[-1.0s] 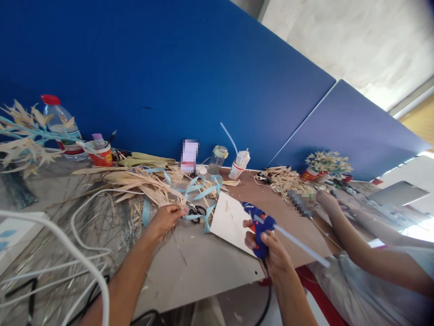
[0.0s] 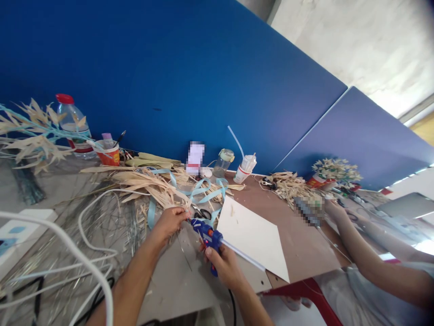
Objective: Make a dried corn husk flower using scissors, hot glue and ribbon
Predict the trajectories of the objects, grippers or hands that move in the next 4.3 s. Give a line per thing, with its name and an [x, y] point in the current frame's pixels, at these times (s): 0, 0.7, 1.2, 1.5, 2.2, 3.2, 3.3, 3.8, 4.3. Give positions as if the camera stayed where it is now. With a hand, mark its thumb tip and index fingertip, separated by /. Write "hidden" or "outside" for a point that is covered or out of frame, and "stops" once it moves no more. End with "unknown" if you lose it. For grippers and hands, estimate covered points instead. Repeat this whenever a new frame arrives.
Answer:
blue hot glue gun: [209, 236] [207, 237] [209, 241] [210, 241] [202, 239] [201, 241] [202, 242] [247, 228] [251, 226]
right hand: [206, 246]/[201, 250] [205, 247]/[202, 250] [208, 251]/[203, 248] [209, 250]/[204, 247] [204, 250]/[200, 249] [204, 251]/[201, 251] [206, 255]/[204, 255] [247, 236]/[247, 230] [233, 218]/[226, 215]

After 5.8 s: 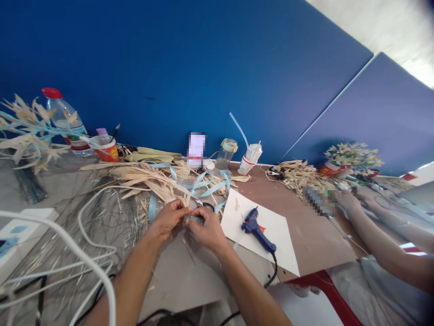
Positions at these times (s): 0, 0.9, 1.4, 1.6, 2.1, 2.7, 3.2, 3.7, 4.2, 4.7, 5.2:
left hand: [195, 207]/[183, 211] [195, 204]/[186, 208] [192, 202]/[189, 206] [192, 203]/[187, 209] [194, 205]/[189, 210] [194, 206]/[194, 209] [197, 209]/[189, 213] [194, 204]/[194, 210] [194, 205]/[195, 210] [196, 210]/[190, 215] [195, 207]/[188, 213]

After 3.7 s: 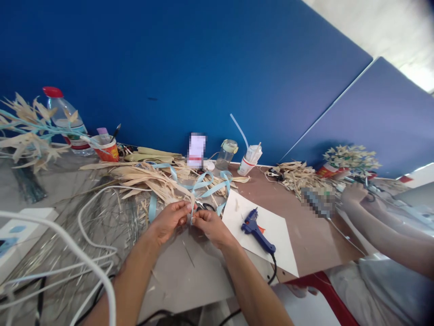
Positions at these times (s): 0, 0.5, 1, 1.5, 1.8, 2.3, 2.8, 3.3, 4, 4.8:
blue hot glue gun: [254, 227] [254, 227] [254, 227] [254, 227] [254, 227] [254, 227] [252, 227] [264, 220] [212, 242] [210, 246]
left hand: [195, 205]/[195, 211] [195, 205]/[195, 211] [197, 211]/[190, 215] [196, 208]/[189, 214] stops
right hand: [189, 219]/[196, 224] [190, 218]/[197, 223] [187, 222]/[193, 224] [192, 214]/[199, 223] [195, 211]/[203, 223] [209, 206]/[206, 201] [259, 237]/[259, 224] [266, 230]/[264, 224] [206, 257]/[205, 247] [206, 256]/[203, 252]

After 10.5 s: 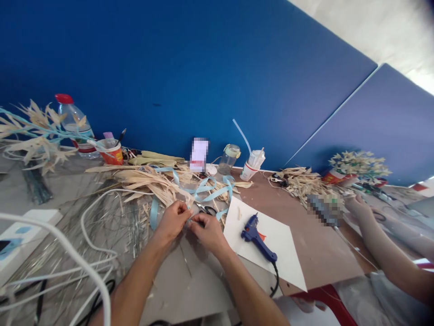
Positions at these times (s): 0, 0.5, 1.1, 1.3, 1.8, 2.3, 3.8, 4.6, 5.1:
corn husk flower on wire stem: [189, 206] [190, 207] [190, 207] [190, 206] [191, 208] [188, 204] [189, 208] [182, 201] [165, 194]
light blue ribbon: [214, 195] [213, 195] [213, 194] [213, 194] [214, 194] [214, 194] [214, 194] [213, 191] [202, 193]
left hand: [193, 211]/[186, 212] [195, 212]/[188, 213] [197, 213]/[198, 215] [196, 213]/[193, 219] [197, 214]/[188, 221] [194, 208]/[189, 217] [196, 216]/[190, 222] [192, 207]/[189, 210] [174, 195]/[172, 197]
right hand: [191, 223]/[190, 228] [192, 224]/[192, 230] [192, 221]/[190, 229] [194, 220]/[194, 229] [198, 213]/[201, 227] [194, 219]/[197, 225] [193, 218]/[200, 229] [213, 204]/[210, 198] [205, 229]/[194, 226]

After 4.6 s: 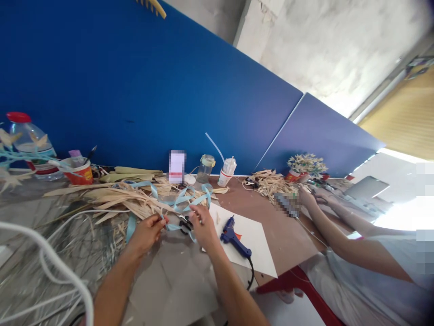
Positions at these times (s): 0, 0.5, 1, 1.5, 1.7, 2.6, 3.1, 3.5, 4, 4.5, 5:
black-handled scissors: [184, 224] [184, 224] [182, 226] [181, 229] [187, 234] [189, 245] [183, 240] stops
corn husk flower on wire stem: [161, 215] [143, 209] [146, 207] [148, 206] [147, 207] [153, 209] stops
light blue ribbon: [191, 201] [180, 204] [180, 205] [179, 205] [179, 205] [183, 206] [184, 205] stops
left hand: [171, 218]/[168, 222] [153, 209]/[151, 212] [157, 211]/[156, 211] [158, 212]/[159, 211] [158, 212]/[159, 211] [165, 215]/[165, 216] [164, 215]/[164, 215] [165, 215]/[166, 213] stops
right hand: [192, 213]/[189, 208] [185, 239]/[175, 238] [187, 226]/[185, 221] [186, 235]/[183, 227] [193, 246]/[187, 238] [188, 255]/[183, 252] [182, 247]/[174, 246] [185, 245]/[176, 246] [185, 247]/[175, 249] stops

